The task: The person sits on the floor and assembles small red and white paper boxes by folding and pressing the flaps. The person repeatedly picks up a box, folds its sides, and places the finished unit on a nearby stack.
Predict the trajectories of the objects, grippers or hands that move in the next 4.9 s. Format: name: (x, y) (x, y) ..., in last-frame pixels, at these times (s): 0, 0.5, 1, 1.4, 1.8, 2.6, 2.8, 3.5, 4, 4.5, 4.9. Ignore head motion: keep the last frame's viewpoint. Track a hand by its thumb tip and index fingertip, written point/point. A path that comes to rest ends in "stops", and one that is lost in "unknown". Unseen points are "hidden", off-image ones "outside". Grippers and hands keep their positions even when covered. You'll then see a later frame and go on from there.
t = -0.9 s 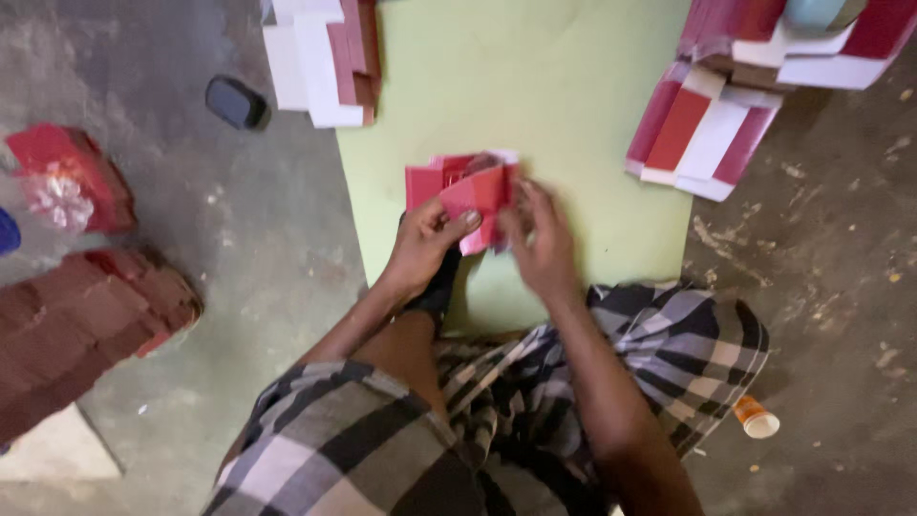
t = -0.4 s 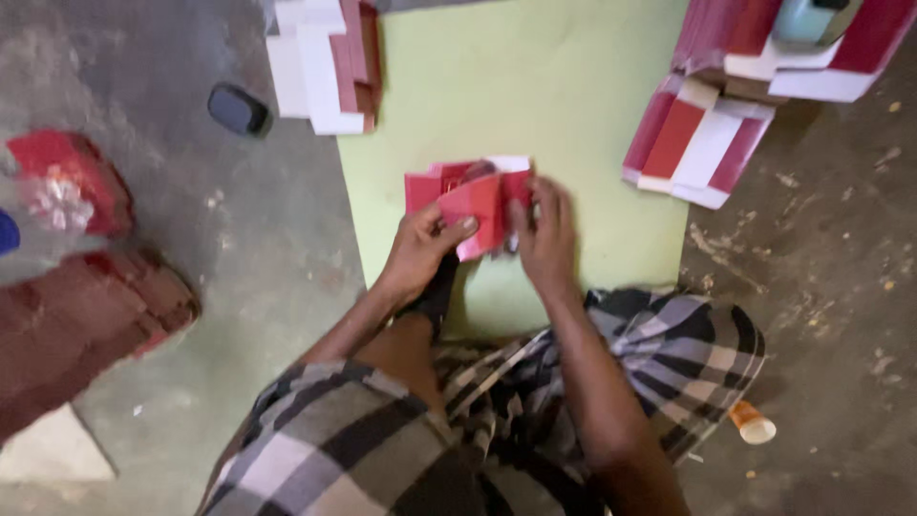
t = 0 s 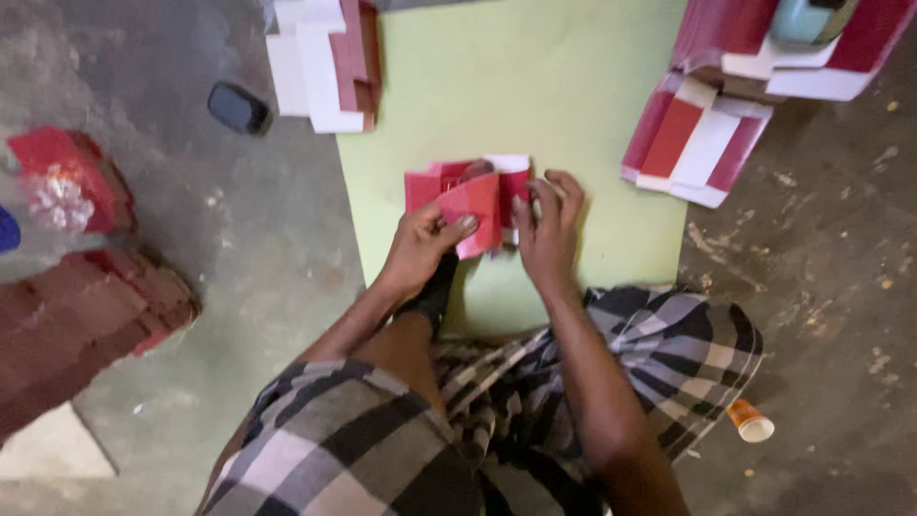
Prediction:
stack of red and white box blanks: (468, 204) (465, 206) (469, 193) (468, 198) (465, 195) (472, 173) (465, 183) (467, 200) (463, 197) (474, 188) (471, 188)
left hand: (471, 222)/(475, 214) (476, 217)/(481, 205) (475, 218)/(478, 212) (475, 217)/(481, 206) (479, 218)/(474, 200) (475, 216)/(463, 231) (470, 212)/(463, 226) (475, 216)/(464, 231) (478, 219)/(474, 228) (482, 220)/(467, 235) (478, 217)/(473, 227)
right hand: (507, 208)/(525, 186) (511, 205)/(524, 182) (505, 207)/(527, 183) (510, 198)/(531, 170) (515, 237)/(519, 224) (508, 199)/(519, 184) (503, 202)/(513, 182) (504, 204)/(520, 181) (507, 206)/(523, 189) stops

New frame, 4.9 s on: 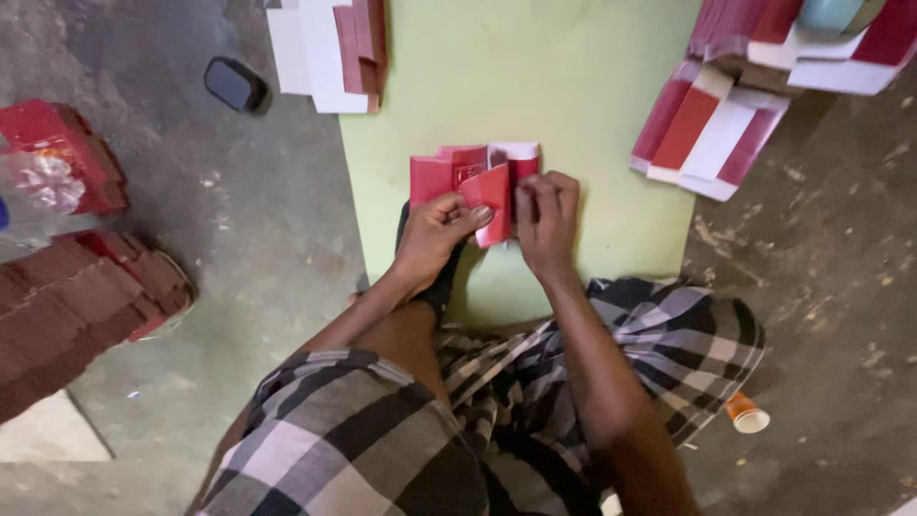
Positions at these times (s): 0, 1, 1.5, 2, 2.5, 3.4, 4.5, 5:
stack of red and white box blanks: (474, 191) (468, 196) (471, 214) (474, 190) (471, 209) (475, 195) (475, 205) (476, 196)
right hand: (515, 214)/(530, 195) (526, 221)/(526, 213) (516, 211)/(535, 193) (513, 206)/(533, 182) (507, 198)/(567, 154) (502, 208)/(572, 155) (514, 198)/(584, 152) (510, 199)/(576, 152)

